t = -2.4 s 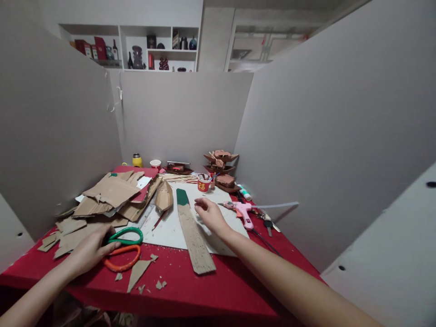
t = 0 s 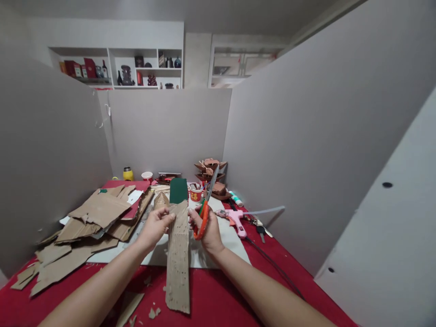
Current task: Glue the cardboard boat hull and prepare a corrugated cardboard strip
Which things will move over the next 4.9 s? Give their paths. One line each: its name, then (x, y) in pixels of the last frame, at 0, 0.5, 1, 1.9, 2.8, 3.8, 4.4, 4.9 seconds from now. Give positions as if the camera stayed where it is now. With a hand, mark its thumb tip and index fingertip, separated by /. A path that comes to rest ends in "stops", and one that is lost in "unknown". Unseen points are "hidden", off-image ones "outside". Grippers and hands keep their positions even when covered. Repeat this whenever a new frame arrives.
scissors with green and orange handles: (206, 204) (204, 209) (199, 209) (188, 226) (193, 233) (201, 237) (213, 217) (209, 224)
corrugated cardboard strip: (178, 250) (169, 253) (161, 232) (146, 231) (135, 236) (149, 241) (183, 260) (187, 268)
green-faced cardboard offcut: hidden hidden hidden hidden hidden (186, 207) (189, 216) (191, 222)
left hand: (180, 213)/(176, 217) (181, 213)/(186, 214) (171, 202)/(173, 200) (165, 200)/(167, 207) (165, 208)/(164, 216) (178, 218)/(175, 226) (187, 224)/(187, 223) (194, 225)/(194, 221)
right hand: (190, 209)/(196, 211) (186, 217)/(192, 217) (187, 215)/(191, 217) (187, 234)/(188, 244) (189, 244)/(200, 248) (194, 245)/(210, 254) (208, 215)/(210, 235) (204, 224)/(207, 243)

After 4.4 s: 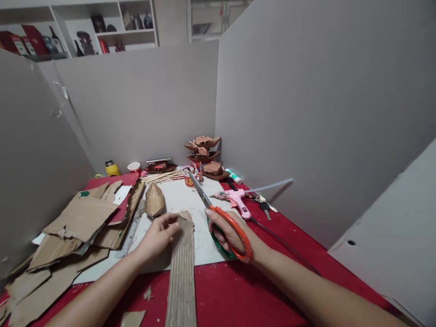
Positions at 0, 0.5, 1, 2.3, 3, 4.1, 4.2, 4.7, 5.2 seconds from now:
scissors with green and orange handles: (211, 210) (208, 220) (209, 218) (212, 213) (207, 216) (208, 219) (208, 220) (208, 224) (218, 223)
corrugated cardboard strip: (183, 271) (189, 280) (189, 280) (191, 254) (183, 253) (187, 247) stops
green-faced cardboard offcut: (184, 210) (187, 214) (172, 195) hidden hidden hidden hidden hidden hidden
clear plastic ruler: (133, 227) (133, 227) (133, 227) (133, 227) (133, 227) (132, 230) (132, 231) (116, 232) outside
left hand: (183, 221)/(182, 218) (191, 218)/(191, 212) (172, 192)/(171, 188) (179, 216)/(177, 206) (202, 256)/(196, 227) unknown
right hand: (205, 209)/(211, 230) (202, 222)/(209, 242) (202, 222)/(208, 241) (205, 216)/(209, 235) (200, 220)/(209, 240) (200, 224)/(207, 242) (200, 226)/(207, 243) (201, 230)/(209, 249) (205, 236)/(206, 243)

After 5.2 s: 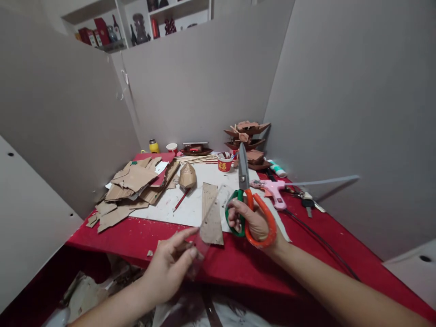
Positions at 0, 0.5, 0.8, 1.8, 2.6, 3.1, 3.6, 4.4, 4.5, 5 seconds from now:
scissors with green and orange handles: (245, 193) (257, 188) (261, 186) (250, 181) (232, 178) (242, 186) (238, 192) stops
corrugated cardboard strip: (211, 212) (211, 212) (211, 212) (214, 209) (209, 202) (210, 204) (211, 206) (212, 210) (212, 207) (215, 208)
clear plastic ruler: (208, 229) (227, 234) (230, 226) (224, 208) (214, 200) (216, 205) (217, 210) (216, 204) stops
left hand: (196, 247)/(196, 228) (206, 251)/(211, 233) (178, 275)/(186, 242) (212, 216)/(214, 197) (209, 214)/(213, 193) (210, 215)/(211, 198) (213, 223)/(213, 203) (207, 213)/(213, 204) (202, 208)/(213, 201) (212, 215)/(217, 205)
right hand: (231, 198)/(231, 207) (236, 197)/(250, 203) (240, 194)/(258, 202) (234, 184)/(244, 197) (220, 182)/(222, 189) (234, 190)/(241, 194) (238, 194)/(242, 191) (220, 196)/(222, 189) (218, 195)/(221, 189) (219, 202)/(218, 190)

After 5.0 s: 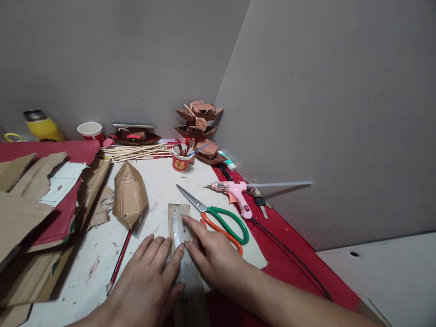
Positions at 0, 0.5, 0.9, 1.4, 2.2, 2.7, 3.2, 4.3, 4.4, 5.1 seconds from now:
scissors with green and orange handles: (205, 211) (205, 211) (205, 211) (205, 211) (205, 212) (180, 197) (158, 181) stops
corrugated cardboard strip: (185, 262) (187, 262) (187, 265) (186, 261) (186, 260) (180, 257) (191, 310) (163, 260) stops
clear plastic ruler: (187, 262) (186, 260) (186, 263) (188, 263) (189, 265) (181, 263) (197, 314) (165, 261) stops
red pencil: (120, 260) (120, 260) (120, 260) (120, 260) (120, 260) (120, 260) (115, 269) (118, 158) (144, 149) (150, 160)
cardboard boat hull: (129, 196) (129, 196) (129, 196) (129, 196) (129, 196) (129, 196) (129, 196) (108, 215) (114, 204) (125, 173)
left hand: (183, 277)/(185, 248) (177, 290)/(191, 252) outside/(197, 258) (179, 322)/(191, 257) outside/(200, 271) (188, 314)/(202, 281) outside/(188, 291) (188, 316)/(189, 297) (188, 314)/(189, 295) (188, 322)/(183, 297)
right hand: (188, 243)/(181, 217) (192, 261)/(180, 238) (194, 263)/(182, 236) (196, 250)/(189, 232) (227, 236)/(213, 216) (203, 211)/(191, 189) (133, 240)/(127, 238) (120, 174)/(106, 181) (143, 165)/(140, 170) (137, 167)/(139, 168)

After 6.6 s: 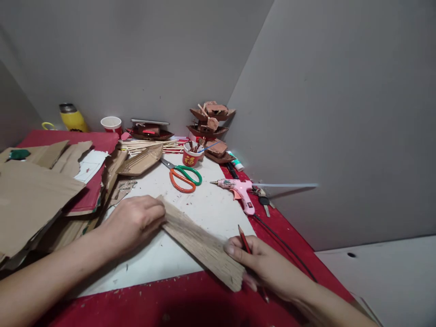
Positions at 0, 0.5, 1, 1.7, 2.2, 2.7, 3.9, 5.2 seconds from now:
corrugated cardboard strip: (196, 242) (189, 238) (173, 248) (170, 246) (168, 247) (168, 247) (167, 251) (169, 252)
clear plastic ruler: (199, 233) (167, 191) (174, 190) (172, 193) (171, 202) (175, 201) (177, 192) (178, 198)
red pencil: (249, 254) (230, 217) (188, 216) (179, 214) (193, 196) (202, 190) (209, 232) (215, 230)
left hand: (164, 216)/(164, 221) (152, 197)/(153, 205) (154, 199)/(159, 201) (155, 197)/(161, 198) (158, 197)/(163, 200) (154, 194)/(158, 195) (155, 202)/(151, 208) (153, 212)/(152, 214)
right hand: (220, 245)/(232, 264) (210, 221)/(212, 227) (184, 224)/(179, 216) (173, 222)/(165, 208) (189, 199)/(181, 196) (194, 193)/(190, 194) (178, 276)/(163, 240) (177, 271)/(164, 241)

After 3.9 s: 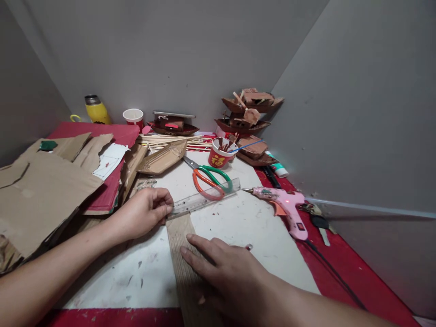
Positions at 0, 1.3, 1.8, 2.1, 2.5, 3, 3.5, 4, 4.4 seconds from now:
clear plastic ruler: (203, 199) (202, 207) (204, 208) (206, 209) (205, 210) (202, 212) stops
red pencil: (240, 252) (248, 250) (249, 250) (249, 250) (307, 256) (226, 225) (247, 236) (244, 233) (237, 238)
left hand: (174, 208)/(170, 216) (172, 219)/(171, 221) (174, 218)/(171, 222) (176, 219)/(173, 223) (173, 219)/(172, 224) (170, 220)/(170, 225) stops
right hand: (198, 302)/(181, 253) (198, 295)/(182, 254) (199, 294)/(183, 253) (200, 292)/(184, 254) (271, 241)/(236, 227) (219, 213)/(213, 228) (228, 217)/(215, 212) (207, 227)/(202, 229) (197, 229)/(195, 230)

